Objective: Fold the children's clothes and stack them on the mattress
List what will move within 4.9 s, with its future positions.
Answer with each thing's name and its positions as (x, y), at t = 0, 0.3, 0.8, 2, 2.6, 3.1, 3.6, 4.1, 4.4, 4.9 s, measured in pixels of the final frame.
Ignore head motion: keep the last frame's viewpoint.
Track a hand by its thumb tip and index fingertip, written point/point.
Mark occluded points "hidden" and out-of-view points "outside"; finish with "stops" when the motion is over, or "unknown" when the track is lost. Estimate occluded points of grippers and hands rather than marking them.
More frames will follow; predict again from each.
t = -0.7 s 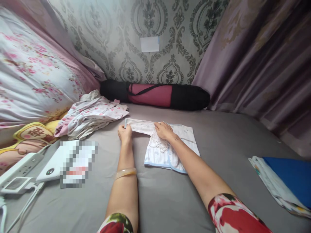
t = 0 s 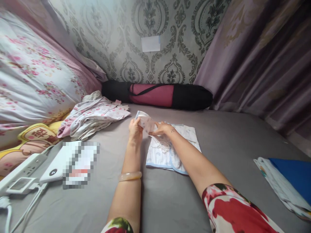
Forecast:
left hand: (141, 117)/(139, 119) (150, 115)/(148, 118) (165, 118)/(169, 121) (160, 133)/(162, 125) (164, 134)/(164, 128) (161, 134)/(163, 129) (159, 134)/(161, 131) (158, 134)/(156, 127) (157, 134)/(155, 129) (153, 131)/(153, 124)
right hand: (149, 135)/(155, 122) (158, 128)/(159, 121) (180, 120)/(172, 125) (186, 132)/(185, 127) (168, 133)/(167, 127) (170, 132)/(172, 125) (172, 133)/(175, 127) (163, 131)/(165, 123) (162, 132)/(164, 125) (157, 130)/(159, 123)

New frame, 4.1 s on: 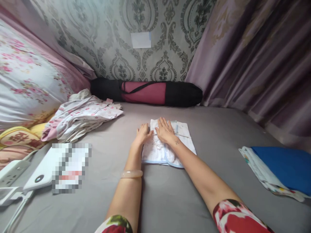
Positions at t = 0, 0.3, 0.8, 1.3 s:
left hand: (152, 131)/(150, 125) (151, 131)/(150, 126) (147, 128)/(147, 122) (146, 128)/(147, 121)
right hand: (157, 128)/(159, 121) (156, 129)/(158, 122) (151, 128)/(153, 120) (147, 127)/(149, 121)

